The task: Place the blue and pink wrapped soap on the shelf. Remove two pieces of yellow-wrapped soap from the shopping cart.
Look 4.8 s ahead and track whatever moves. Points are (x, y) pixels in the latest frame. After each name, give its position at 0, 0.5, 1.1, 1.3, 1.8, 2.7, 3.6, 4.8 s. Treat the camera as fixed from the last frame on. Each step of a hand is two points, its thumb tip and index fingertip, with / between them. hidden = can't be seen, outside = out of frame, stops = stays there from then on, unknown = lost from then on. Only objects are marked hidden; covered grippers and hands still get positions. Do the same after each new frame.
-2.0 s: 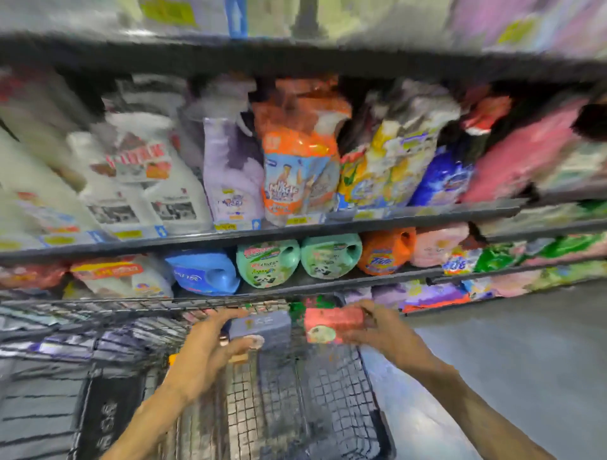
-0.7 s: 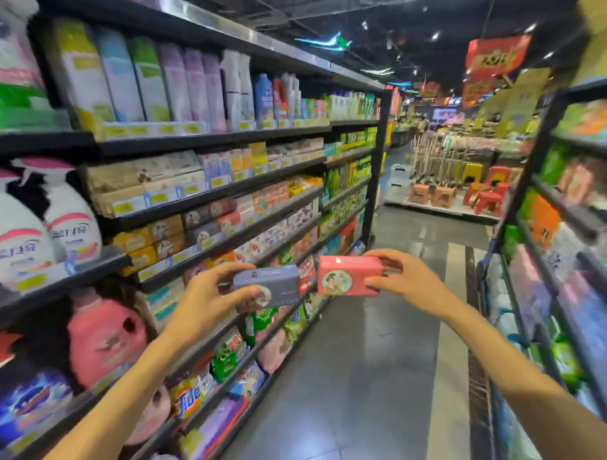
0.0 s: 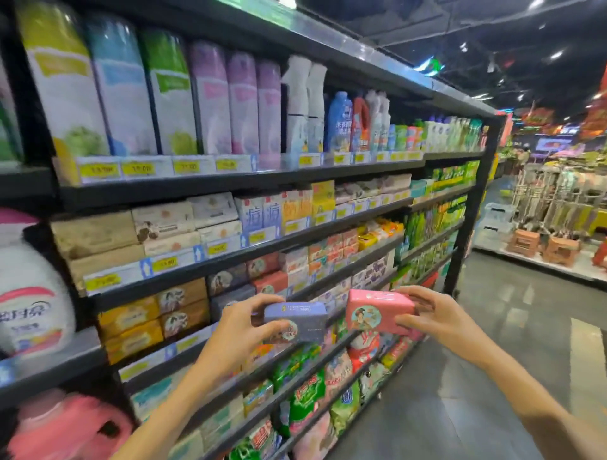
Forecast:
blue wrapped soap: (295, 322) (241, 285) (241, 280) (240, 279) (236, 280) (236, 279) (236, 279) hidden
pink wrapped soap: (379, 312) (294, 270) (281, 263) (274, 266) (267, 267) (265, 268) (265, 268) hidden
left hand: (289, 322)/(286, 303) (240, 286)/(227, 275) (238, 276)/(223, 271) (232, 279)/(222, 270) (230, 286)/(217, 276) (225, 295)/(217, 277) outside unknown
right hand: (398, 321)/(394, 294) (306, 272)/(300, 258) (291, 263)/(284, 249) (285, 262)/(282, 245) (284, 272)/(281, 260) (285, 263)/(281, 261) outside unknown

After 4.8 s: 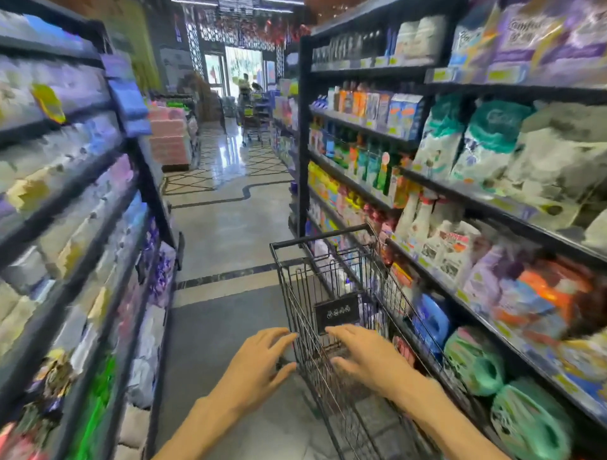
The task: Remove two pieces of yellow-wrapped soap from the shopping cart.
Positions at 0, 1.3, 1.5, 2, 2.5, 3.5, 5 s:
yellow wrapped soap: (377, 345) (377, 345) (377, 345) (373, 347) (366, 340) (410, 299) hidden
orange soap with portrait: (394, 366) (394, 366) (394, 366) (394, 366) (390, 365) (434, 349) hidden
left hand: (297, 363)/(298, 333) (361, 323)/(378, 323) (364, 332)/(380, 329) (366, 341)/(376, 339) (360, 340)/(367, 336) (399, 295)/(411, 291) unknown
right hand: (331, 358)/(325, 324) (390, 335)/(399, 336) (389, 351)/(395, 350) (393, 361)/(399, 361) (390, 363)/(403, 369) (426, 349)/(444, 355) unknown

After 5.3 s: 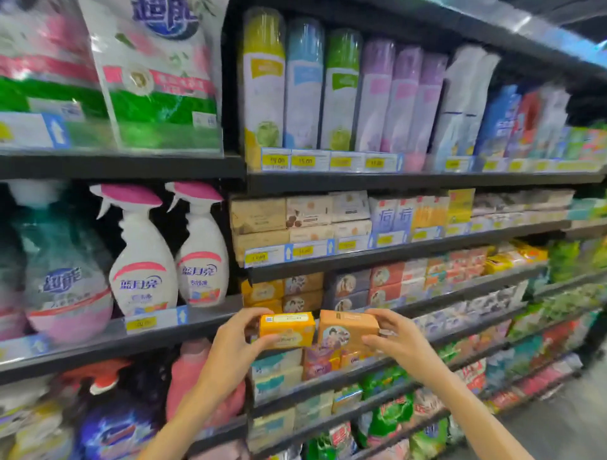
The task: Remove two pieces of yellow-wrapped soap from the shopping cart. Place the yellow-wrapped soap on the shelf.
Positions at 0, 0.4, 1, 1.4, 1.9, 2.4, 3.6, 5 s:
yellow wrapped soap: (286, 330) (289, 315) (288, 314) (287, 315) (287, 310) (277, 316) (272, 315) hidden
orange soap with portrait: (348, 331) (321, 301) (314, 304) (309, 306) (310, 306) (309, 307) (305, 308) hidden
left hand: (280, 337)/(272, 314) (283, 322)/(270, 303) (284, 321)/(267, 302) (281, 322)/(270, 301) (280, 315)/(278, 295) (253, 337)/(258, 319) (252, 339)/(258, 321) unknown
right hand: (366, 343)/(366, 319) (335, 305)/(333, 288) (321, 313)/(315, 293) (317, 314)/(310, 302) (318, 308)/(311, 300) (324, 311)/(317, 302) (323, 320)/(313, 303) outside

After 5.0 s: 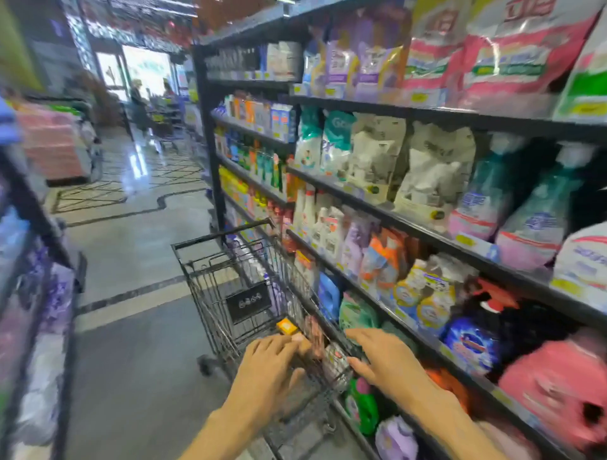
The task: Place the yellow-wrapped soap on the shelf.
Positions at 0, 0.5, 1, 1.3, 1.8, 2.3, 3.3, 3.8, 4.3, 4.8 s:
yellow wrapped soap: (286, 326) (286, 326) (286, 326) (286, 326) (286, 326) (282, 330) (273, 328) (277, 314) (308, 271) (393, 338)
orange soap with portrait: (301, 340) (301, 340) (301, 340) (301, 340) (301, 340) (301, 340) (292, 343) (291, 333) (320, 310) (423, 452)
left hand: (303, 372)/(303, 348) (177, 311)/(179, 295) (224, 265)/(227, 260) (261, 270)/(265, 270) (269, 314)/(281, 312) (274, 321)/(284, 319) (266, 325)/(273, 321) (271, 311)/(279, 307) (299, 264)/(312, 261) (371, 324)/(399, 319)
right hand: (349, 371)/(347, 342) (208, 301)/(209, 279) (240, 259)/(244, 247) (275, 267)/(284, 259) (279, 317)/(282, 322) (282, 336)/(289, 331) (293, 350)/(301, 340) (287, 333)/(292, 333) (311, 317)/(327, 309) outside

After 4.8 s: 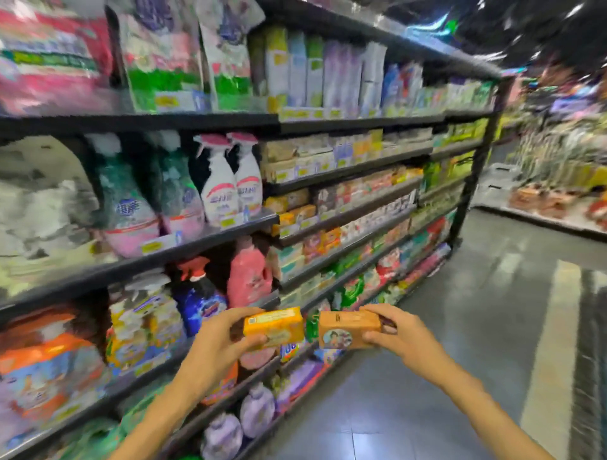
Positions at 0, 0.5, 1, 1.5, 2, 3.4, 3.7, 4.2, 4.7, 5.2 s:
yellow wrapped soap: (273, 327) (343, 249) (314, 209) (302, 198) (291, 205) stops
orange soap with portrait: (349, 330) (397, 253) (349, 217) (330, 208) (327, 207) (305, 202) (304, 202) (308, 197) stops
left hand: (266, 339)/(260, 314) (340, 255)/(336, 240) (313, 212)/(306, 201) (301, 203)/(295, 193) (287, 209)/(280, 203) (281, 206)/(278, 200) (281, 208)/(278, 199) (293, 218)/(294, 203) (305, 223)/(295, 212) (303, 225)/(295, 213)
right hand: (370, 342)/(363, 315) (408, 259)/(404, 240) (358, 220)/(352, 208) (338, 209)/(331, 198) (334, 208)/(328, 197) (315, 201)/(313, 191) (313, 200)/(312, 192) (316, 200)/(313, 191) (314, 209)/(309, 202) (310, 220)/(307, 203)

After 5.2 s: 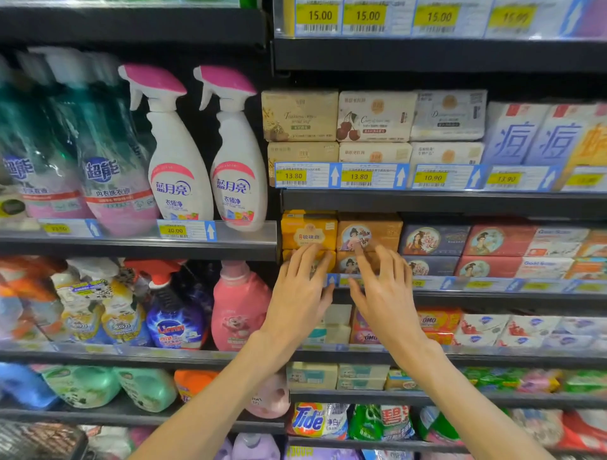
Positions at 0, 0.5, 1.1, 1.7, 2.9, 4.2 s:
left hand: (328, 283)/(326, 255) (308, 300)/(312, 263) (312, 301)/(310, 260) (357, 290)/(361, 257) (351, 298)/(358, 270) (366, 292)/(379, 271)
right hand: (356, 279)/(364, 245) (323, 286)/(323, 260) (321, 291)/(324, 260) (372, 283)/(374, 256) (369, 287)/(367, 266) (385, 275)/(379, 261)

